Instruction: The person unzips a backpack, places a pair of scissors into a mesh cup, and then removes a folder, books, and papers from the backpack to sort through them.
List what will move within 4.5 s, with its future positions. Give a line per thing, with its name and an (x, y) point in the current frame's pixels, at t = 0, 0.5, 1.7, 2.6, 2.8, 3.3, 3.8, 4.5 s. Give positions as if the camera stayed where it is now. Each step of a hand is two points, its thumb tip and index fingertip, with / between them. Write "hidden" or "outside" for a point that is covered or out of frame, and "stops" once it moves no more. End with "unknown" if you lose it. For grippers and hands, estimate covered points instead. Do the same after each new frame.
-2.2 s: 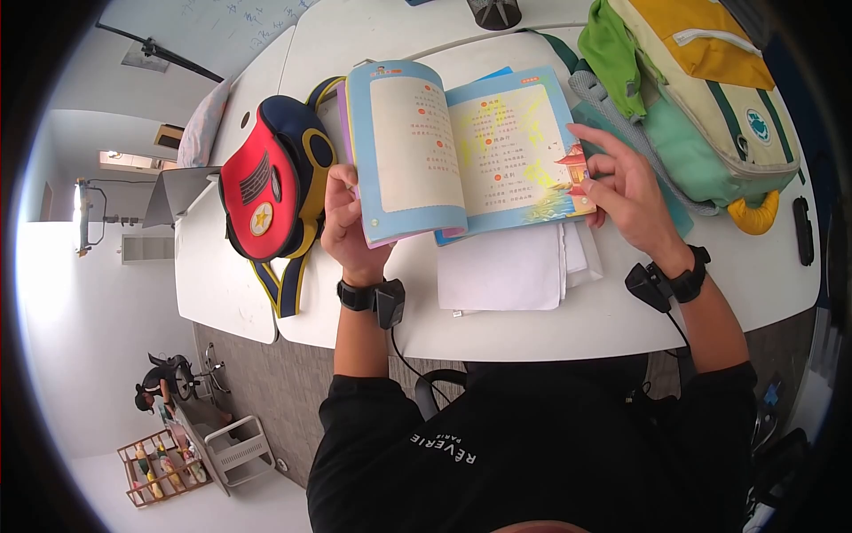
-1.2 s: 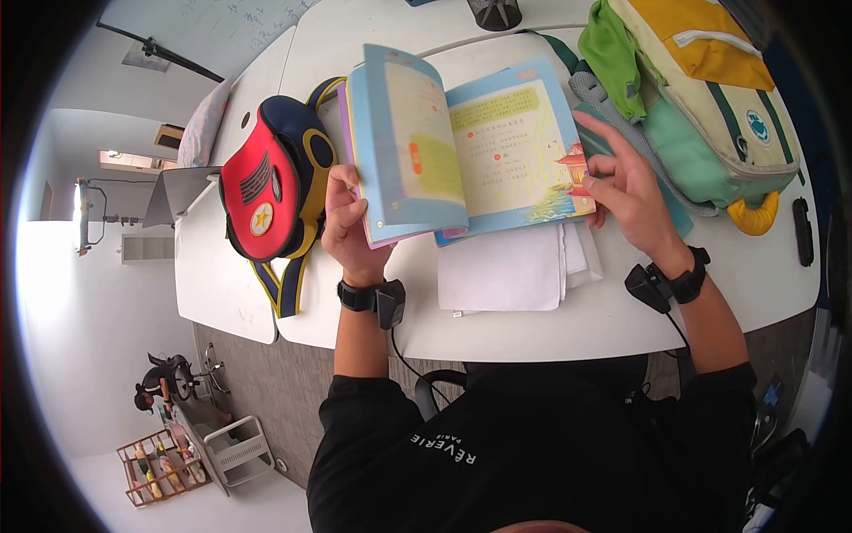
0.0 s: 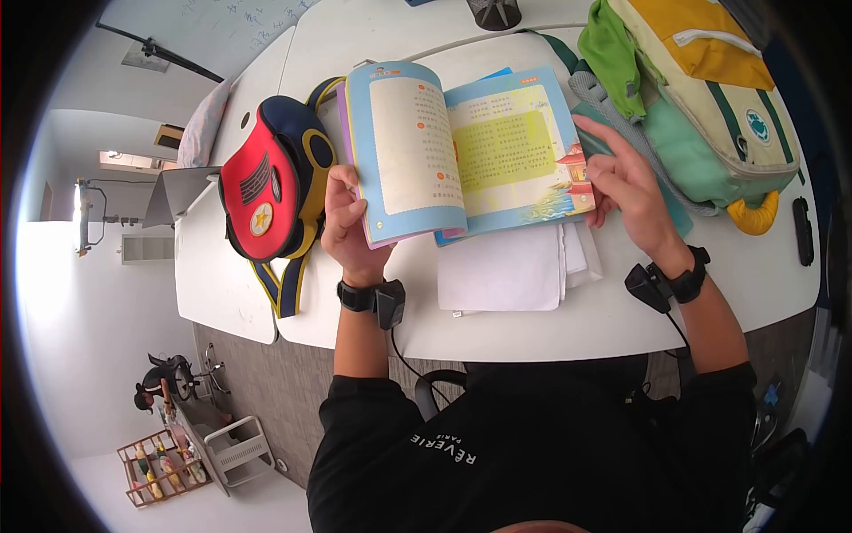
right hand: (594, 172)/(576, 127) (587, 183)/(574, 127) (591, 182)/(574, 129) (593, 176)/(575, 130) (592, 173)/(575, 128) (589, 181)/(574, 129) (612, 190)/(579, 126) (590, 183)/(576, 125)

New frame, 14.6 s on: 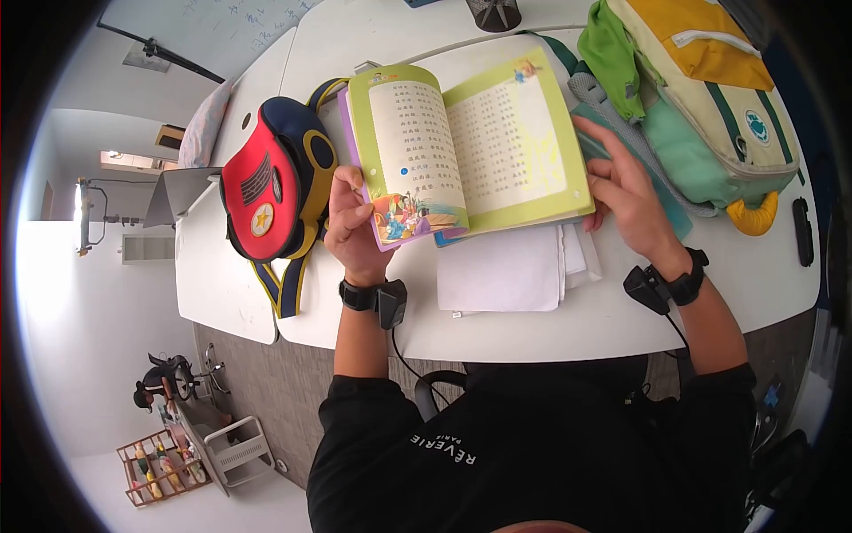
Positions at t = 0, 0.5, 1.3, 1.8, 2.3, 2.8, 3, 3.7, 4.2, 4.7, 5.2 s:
purple paperback book: (467, 152) (467, 154) (467, 153) (467, 153) (467, 153) (468, 153) (467, 152) (469, 152) (508, 150) (503, 154) (488, 159)
right hand: (590, 180)/(578, 128) (588, 189)/(573, 130) (588, 187)/(576, 125) (594, 171)/(576, 128) (590, 188)/(575, 130) (590, 188)/(575, 133) (590, 184)/(576, 131) (595, 168)/(577, 129) (602, 157)/(574, 138) (583, 188)/(585, 137) (566, 199)/(566, 145)

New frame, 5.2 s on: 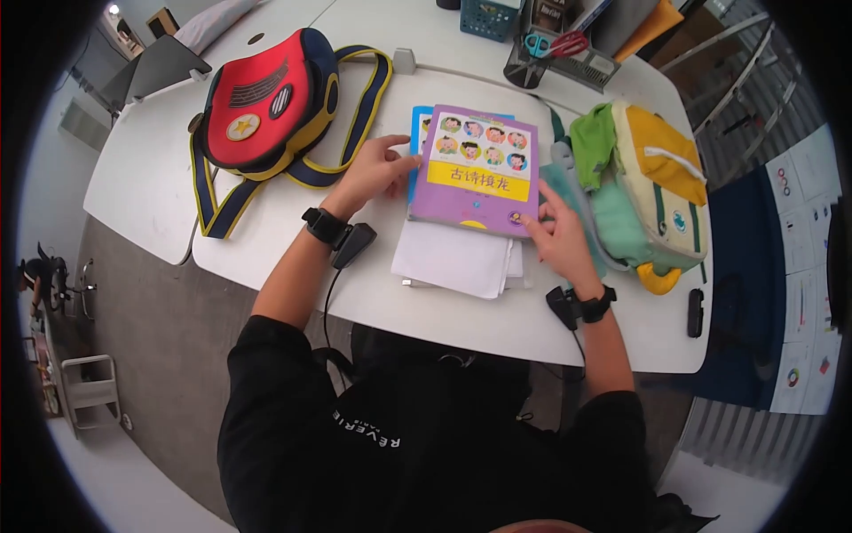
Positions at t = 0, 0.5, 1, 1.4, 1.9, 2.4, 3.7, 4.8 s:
purple paperback book: (478, 169) (456, 160) (462, 168) (469, 167) (515, 151) (565, 141) (490, 211) (486, 235)
blue paperback book: (419, 147) (514, 150) hidden hidden hidden hidden hidden (547, 173)
stack of white and pink papers: (454, 255) (454, 255) (454, 255) (454, 255) (454, 255) (444, 223) (453, 154) (465, 207)
left hand: (420, 160)/(409, 145) (421, 158)/(401, 132) (430, 165)/(417, 141) (429, 162)/(416, 127) (443, 203)/(441, 137) (392, 261)/(395, 246) (375, 224)/(379, 220) (374, 198)/(381, 195)
right hand: (526, 221)/(538, 185) (509, 206)/(514, 170) (511, 204)/(520, 192) (518, 183)/(520, 180) (563, 143)/(547, 134) (609, 133)/(588, 119) (542, 205)/(537, 192) (578, 205)/(557, 182)

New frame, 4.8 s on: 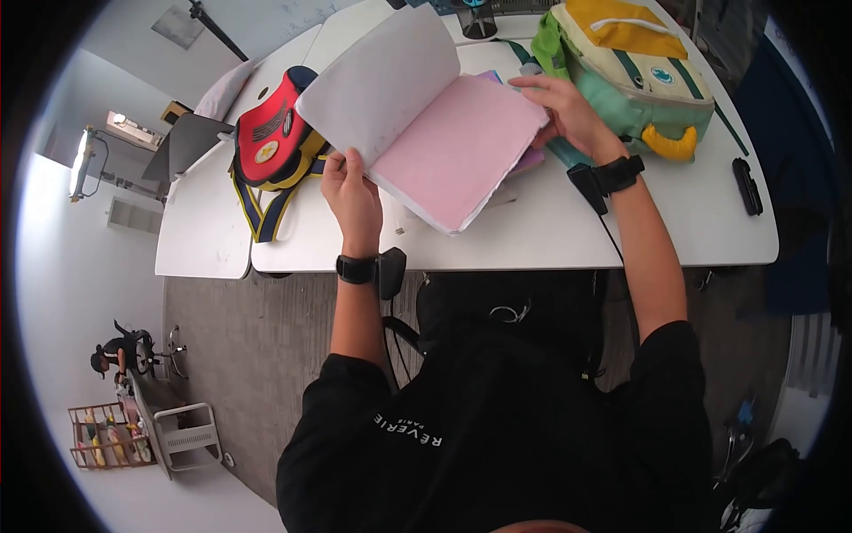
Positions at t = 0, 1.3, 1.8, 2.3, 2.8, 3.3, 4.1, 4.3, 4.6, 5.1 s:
stack of white and pink papers: (433, 133) (448, 80) (457, 78) (462, 69) (460, 77) (456, 81) (449, 86) (444, 84) (443, 88) (443, 96)
left hand: (350, 148)/(358, 146) (395, 99)/(376, 73) (405, 123)/(399, 81) (402, 107)/(401, 86) (390, 107)/(383, 79) (403, 104)/(381, 79) (368, 95)/(389, 87) (396, 97)/(374, 79) (389, 98)/(377, 76) (377, 107)/(381, 95)
right hand: (527, 88)/(511, 84) (472, 31)/(468, 24) (481, 25)/(477, 18) (492, 21)/(486, 20) (492, 28)/(495, 21) (477, 33)/(469, 29) (472, 37)/(463, 33) (470, 35)/(461, 30) (475, 38)/(465, 35) (477, 33)/(461, 38)

